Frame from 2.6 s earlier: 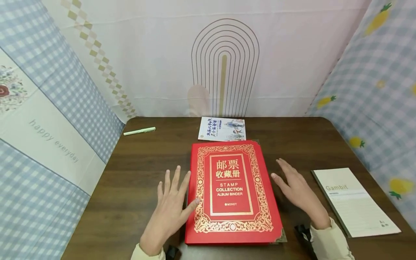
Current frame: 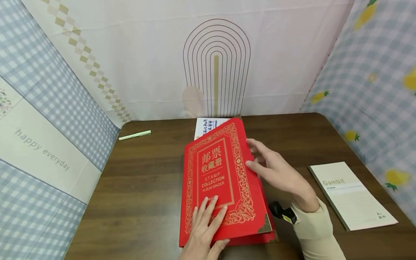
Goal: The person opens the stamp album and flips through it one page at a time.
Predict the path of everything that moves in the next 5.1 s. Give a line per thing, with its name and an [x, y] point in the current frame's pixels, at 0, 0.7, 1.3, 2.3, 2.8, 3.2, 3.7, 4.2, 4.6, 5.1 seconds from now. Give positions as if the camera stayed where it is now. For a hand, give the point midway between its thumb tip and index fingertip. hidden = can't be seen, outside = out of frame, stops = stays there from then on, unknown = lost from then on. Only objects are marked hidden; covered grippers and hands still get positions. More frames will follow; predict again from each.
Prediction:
red stamp album binder: [220, 179] [208, 177] [200, 177] hidden hidden hidden [143, 189] [135, 192] stops
left hand: [231, 220] [215, 219] [201, 216] unknown
right hand: [247, 153] [243, 144] [246, 145] [243, 151] [241, 154] [242, 156] [242, 161] [241, 167] stops

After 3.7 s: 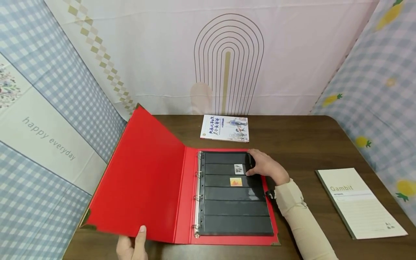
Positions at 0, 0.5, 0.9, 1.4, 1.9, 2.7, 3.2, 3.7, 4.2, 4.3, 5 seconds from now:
red stamp album binder: [150, 183] [141, 186] [138, 189] [139, 189] [139, 190] [143, 195] stops
left hand: [144, 222] [122, 221] [106, 227] [95, 228] [91, 224] [131, 204] [158, 200] [173, 205] stops
right hand: [248, 161] [247, 167] [247, 167] [247, 169] [247, 169] [246, 172] [246, 175] [247, 175] [248, 167] [247, 167] [255, 158]

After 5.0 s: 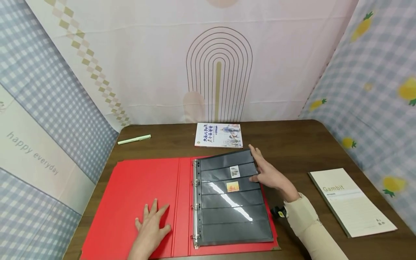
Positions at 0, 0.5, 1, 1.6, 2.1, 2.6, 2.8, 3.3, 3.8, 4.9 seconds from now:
black album page with white and orange stamps: [232, 196] [233, 196] [232, 196] [231, 192] [226, 188] [219, 187] [214, 187] [208, 187] [201, 189] [184, 189]
left hand: [170, 215] [170, 216] [171, 216] [173, 215] [174, 214] [174, 214] [174, 214] [174, 214] [168, 203] [177, 191]
right hand: [251, 162] [255, 173] [252, 173] [248, 168] [241, 163] [230, 157] [224, 155] [208, 152] [197, 155] [169, 164]

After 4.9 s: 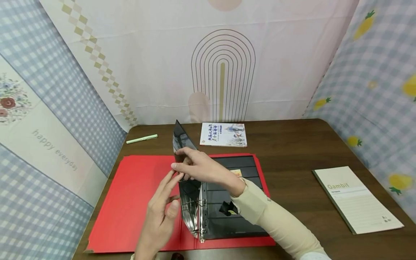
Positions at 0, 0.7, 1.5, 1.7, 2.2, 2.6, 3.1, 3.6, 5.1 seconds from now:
black album page with white and orange stamps: [188, 184] [176, 185] [173, 186] [171, 187] [167, 191] [165, 195] [168, 197] stops
black album page with orange and blue stamps: [229, 200] [229, 200] [229, 200] [229, 200] [229, 200] [229, 200] [229, 200] [229, 200] [238, 191]
left hand: [182, 184] [153, 181] [146, 185] [144, 188] [136, 197] [134, 202] [136, 203] [138, 204] [161, 199]
right hand: [174, 160] [190, 161] [215, 157] [219, 153] [229, 150] [232, 153] [237, 159] [240, 164] [243, 167]

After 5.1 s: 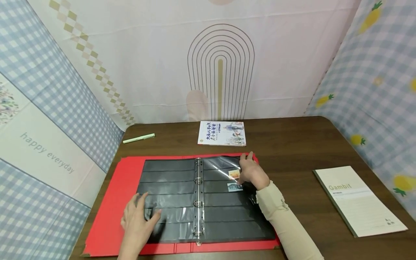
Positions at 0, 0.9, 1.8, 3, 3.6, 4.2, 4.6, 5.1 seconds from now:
left hand: [157, 201] [180, 211] unknown
right hand: [242, 168] [241, 174] [248, 166] [253, 154] [246, 168] [246, 171] [246, 170] [246, 163]

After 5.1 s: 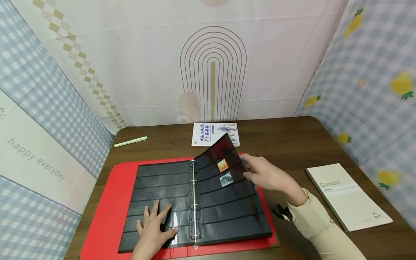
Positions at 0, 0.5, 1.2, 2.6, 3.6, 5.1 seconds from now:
black album page with orange and blue stamps: [229, 192] [224, 188] [211, 184] [188, 179] [168, 191] [156, 198]
right hand: [242, 164] [234, 155] [207, 146] [183, 148] [186, 160] [226, 167]

